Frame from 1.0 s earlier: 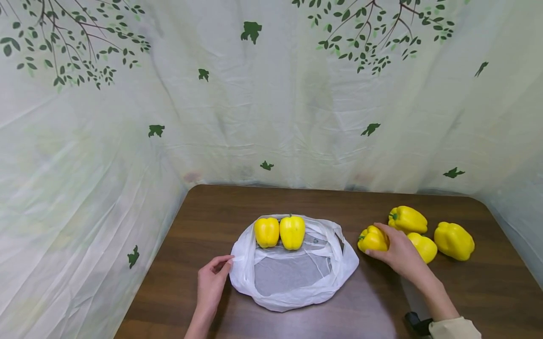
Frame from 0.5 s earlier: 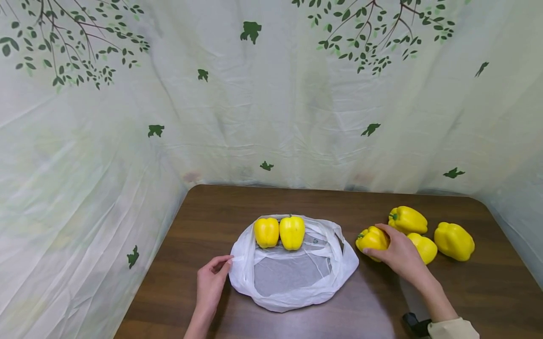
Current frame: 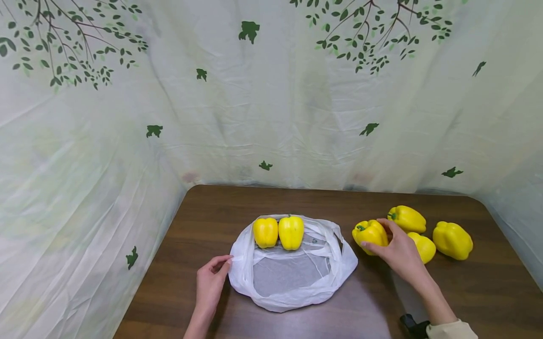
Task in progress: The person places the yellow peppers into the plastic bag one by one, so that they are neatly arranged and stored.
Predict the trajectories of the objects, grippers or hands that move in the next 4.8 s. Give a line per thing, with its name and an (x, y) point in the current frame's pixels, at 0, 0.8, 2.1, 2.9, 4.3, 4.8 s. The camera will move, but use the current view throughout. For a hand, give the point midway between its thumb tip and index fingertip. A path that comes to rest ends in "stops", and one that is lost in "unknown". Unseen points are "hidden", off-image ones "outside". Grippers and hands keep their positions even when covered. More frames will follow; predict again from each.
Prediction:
yellow bell pepper: (370, 235) (359, 230) (331, 227) (317, 232) (315, 238) (314, 238)
right hand: (363, 231) (355, 226) (327, 223) (312, 229) stops

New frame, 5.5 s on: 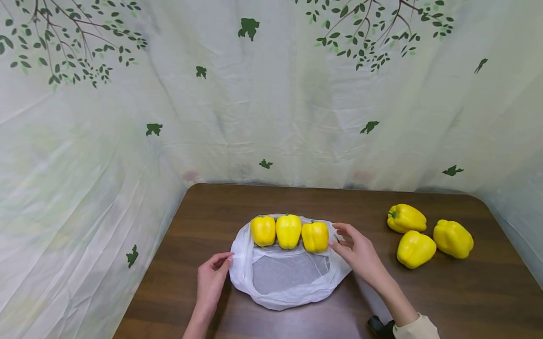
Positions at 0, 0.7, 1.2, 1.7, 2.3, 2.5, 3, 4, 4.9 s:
yellow bell pepper: (416, 249) (416, 249) (416, 249) (416, 249) (416, 249) (417, 248) (416, 249) (410, 251) (393, 247)
right hand: (323, 235) (352, 240) (377, 241) (398, 245) (415, 242) (418, 242) (418, 243) (410, 244) (395, 239)

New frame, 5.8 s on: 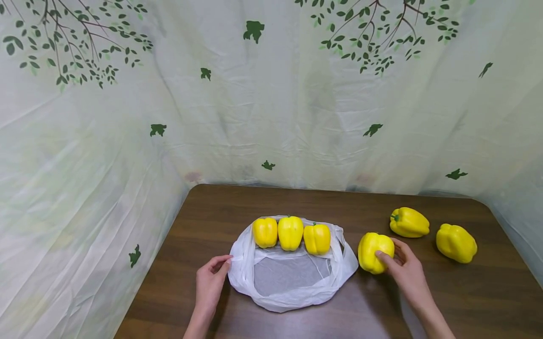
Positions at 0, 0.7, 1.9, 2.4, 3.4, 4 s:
yellow bell pepper: (376, 252) (362, 253) (338, 257) (328, 257) (305, 259) (292, 264)
right hand: (375, 243) (358, 242) (331, 249) (321, 250) (298, 252) (286, 257)

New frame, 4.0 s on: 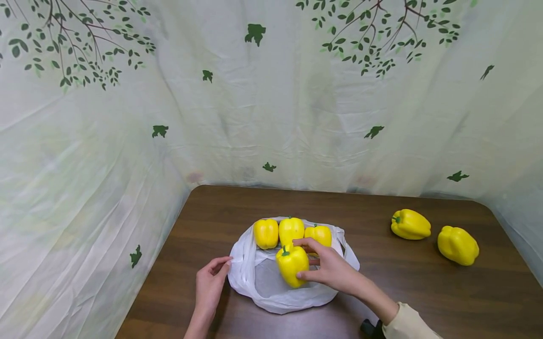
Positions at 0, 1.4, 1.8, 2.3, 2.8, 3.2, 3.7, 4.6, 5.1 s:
yellow bell pepper: (293, 266) (269, 273) (269, 272) (265, 270) stops
right hand: (287, 259) (264, 264) (264, 262) (260, 260) (260, 261) (269, 259) (275, 261) (297, 265) (312, 264)

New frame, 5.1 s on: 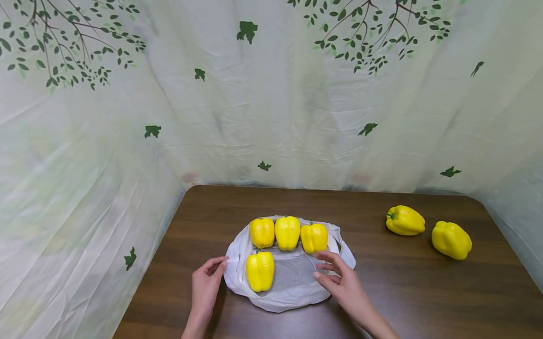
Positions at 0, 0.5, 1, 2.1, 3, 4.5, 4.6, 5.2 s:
right hand: (308, 263) (326, 258) (341, 256) (367, 251) (389, 248) (438, 255) (442, 255) (459, 250)

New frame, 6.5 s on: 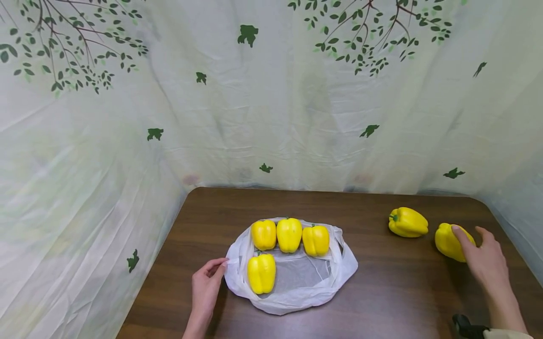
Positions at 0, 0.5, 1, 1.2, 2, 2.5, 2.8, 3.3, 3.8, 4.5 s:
yellow bell pepper: (455, 242) (454, 242) (452, 242) (452, 243) (450, 249) (449, 252) (445, 253) (428, 248) (412, 246) (396, 245)
right hand: (462, 228) (460, 235) (458, 238) (455, 239) (450, 244) (451, 248) (447, 249) (430, 246) (411, 247) (394, 244)

